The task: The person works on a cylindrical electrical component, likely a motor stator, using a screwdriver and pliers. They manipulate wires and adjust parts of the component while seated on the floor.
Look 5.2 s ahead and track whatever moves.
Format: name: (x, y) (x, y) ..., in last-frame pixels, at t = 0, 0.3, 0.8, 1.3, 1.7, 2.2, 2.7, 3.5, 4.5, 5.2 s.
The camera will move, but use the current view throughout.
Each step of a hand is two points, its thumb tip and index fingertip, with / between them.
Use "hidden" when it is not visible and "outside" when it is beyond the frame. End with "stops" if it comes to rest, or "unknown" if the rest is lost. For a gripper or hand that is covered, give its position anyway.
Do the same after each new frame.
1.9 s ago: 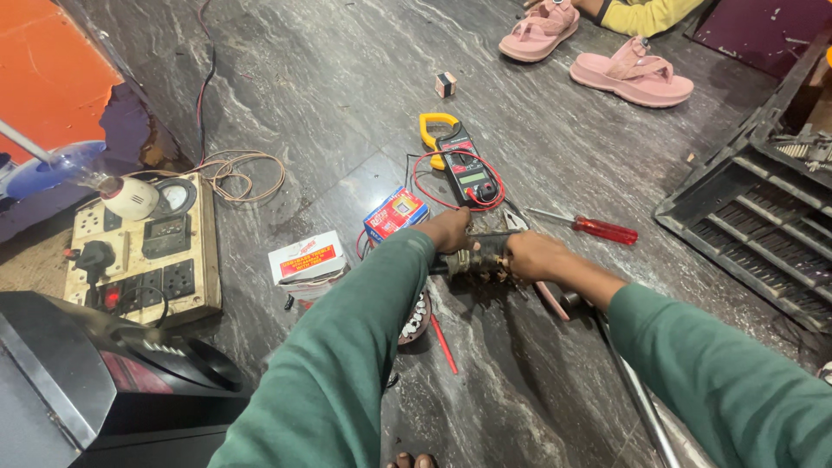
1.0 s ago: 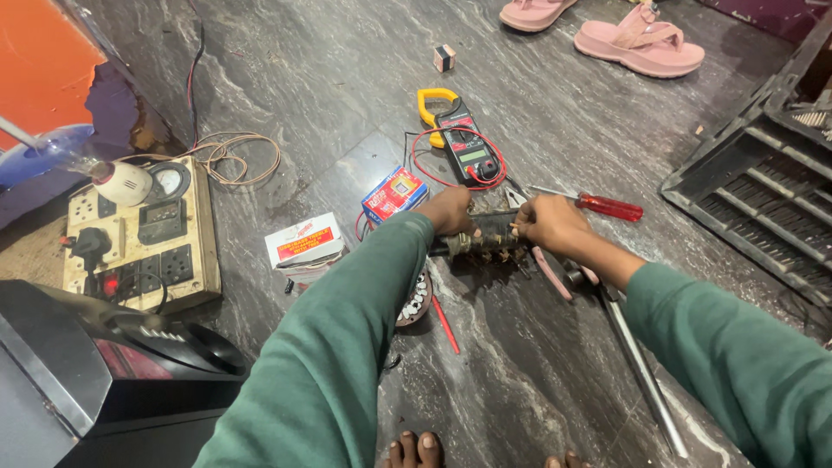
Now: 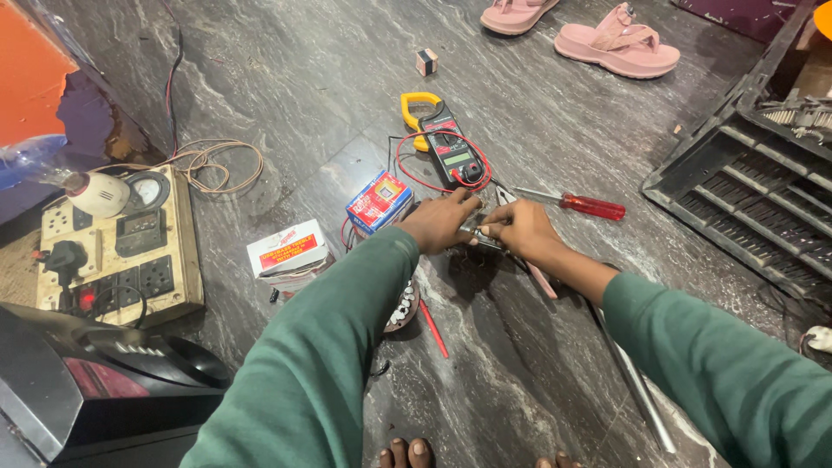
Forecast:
left hand: (474, 244)/(478, 205) (476, 240)/(475, 205) (478, 238)/(475, 204) (480, 241)/(473, 207) (481, 238)/(476, 205) (481, 246)/(486, 207) (478, 235)/(488, 213) stops

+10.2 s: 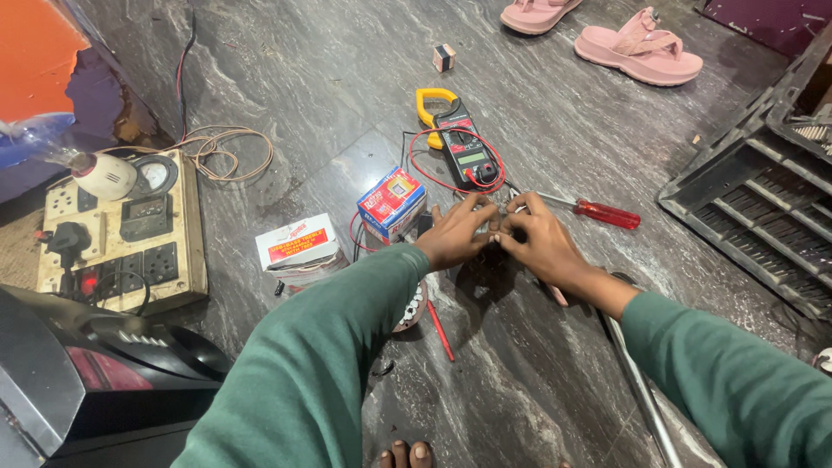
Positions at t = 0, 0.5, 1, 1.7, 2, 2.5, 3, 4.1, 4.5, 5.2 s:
dark cylindrical motor: (491, 233) (491, 232) (489, 232) (488, 233) (489, 233) (492, 233) (491, 235) (486, 251) (487, 251) (484, 243)
red-handled screwdriver: (588, 208) (588, 208) (588, 208) (588, 208) (588, 208) (588, 208) (588, 208) (589, 226) (575, 215) (554, 235)
left hand: (493, 239)/(494, 227) (490, 240)/(493, 227) (492, 246)/(487, 206) (490, 242)/(488, 218) (484, 243)/(490, 214) (488, 243)/(491, 215) (490, 243)/(493, 215) (469, 276)/(489, 210) (484, 260)/(485, 218) (471, 259)/(489, 208)
right hand: (500, 240)/(507, 236) (501, 242)/(508, 233) (499, 233)/(501, 232) (494, 240)/(498, 236) (497, 244)/(501, 230) (498, 246)/(506, 227) (498, 241)/(505, 230) (598, 257)/(616, 231) (588, 225)/(587, 236) (572, 238)/(572, 239)

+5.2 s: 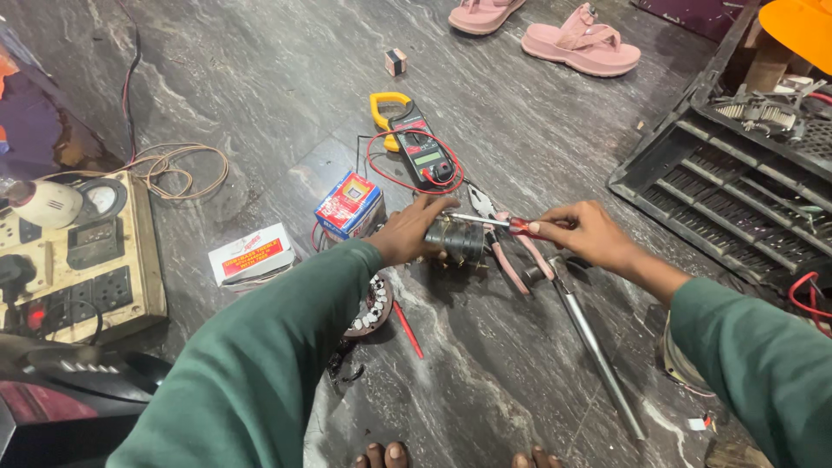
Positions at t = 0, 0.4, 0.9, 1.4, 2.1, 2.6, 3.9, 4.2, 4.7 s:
red-handled screwdriver: (516, 226) (523, 225) (526, 219) (527, 216) (526, 203) (509, 190) (514, 201) (541, 208) (547, 227)
left hand: (441, 258)/(454, 205) (442, 258)/(459, 215) (446, 259)/(458, 213) (445, 259)/(457, 213) (445, 255)/(454, 211) (441, 253)/(443, 216) (428, 256)/(443, 227) (433, 256)/(440, 222) (433, 241)/(432, 197)
right hand: (534, 228)/(536, 229) (539, 228)/(543, 225) (543, 221)/(545, 215) (542, 217)/(549, 210) (546, 209)/(551, 190) (540, 206)/(527, 182) (533, 221)/(524, 204) (561, 223)/(553, 204) (542, 226)/(532, 196)

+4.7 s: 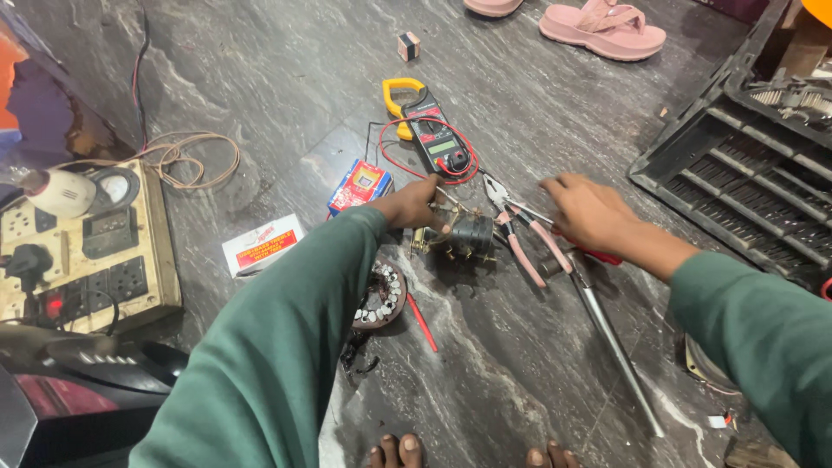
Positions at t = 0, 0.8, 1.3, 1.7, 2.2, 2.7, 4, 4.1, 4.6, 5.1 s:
left hand: (445, 232)/(443, 186) (467, 231)/(445, 206) (472, 228)/(448, 193) (466, 229)/(446, 190) (450, 242)/(448, 220) (445, 239)/(453, 184) (440, 231)/(433, 214) (440, 231)/(433, 216) (433, 238)/(428, 217) (396, 233)/(409, 211)
right hand: (558, 217)/(547, 186) (477, 222)/(458, 203) (477, 223)/(468, 202) (477, 225)/(461, 202) (476, 227)/(460, 201) (480, 226)/(465, 207) (469, 212)/(469, 207) (468, 211)/(469, 208) (466, 224)/(457, 209) (481, 261)/(478, 225)

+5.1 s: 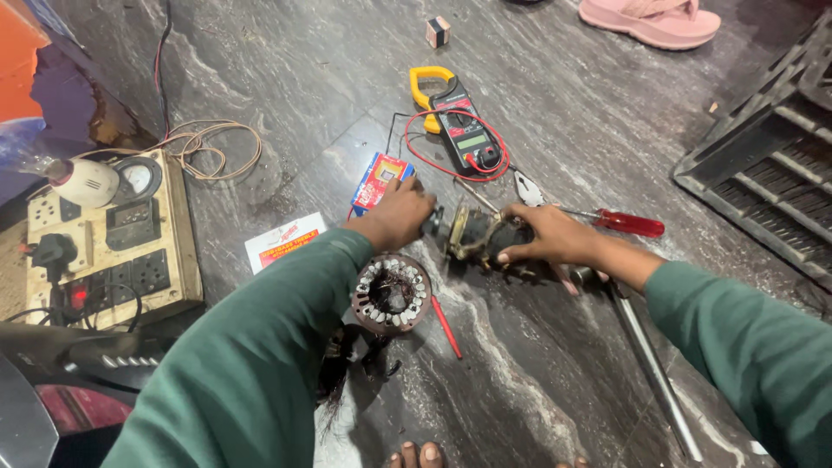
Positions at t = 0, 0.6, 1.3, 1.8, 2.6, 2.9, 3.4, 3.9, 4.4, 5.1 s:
dark cylindrical motor: (489, 239) (511, 212) (498, 224) (496, 227) (492, 228) (502, 223) (505, 225) (501, 244) (495, 236) (492, 231)
left hand: (417, 228)/(431, 205) (452, 229)/(445, 218) (444, 210)/(440, 200) (456, 216)/(440, 214) (447, 195)/(446, 195) (448, 199)/(447, 199) (452, 192)/(448, 197) (448, 223)/(450, 211) (442, 205)/(442, 219) (458, 232)/(468, 204)
right hand: (505, 262)/(502, 222) (536, 225)/(538, 181) (518, 250)/(518, 209) (513, 256)/(495, 198) (510, 186)/(524, 208) (523, 174)/(538, 208) (527, 186)/(530, 174) (529, 199)/(537, 219) (520, 195)/(529, 213) (512, 208)/(511, 203)

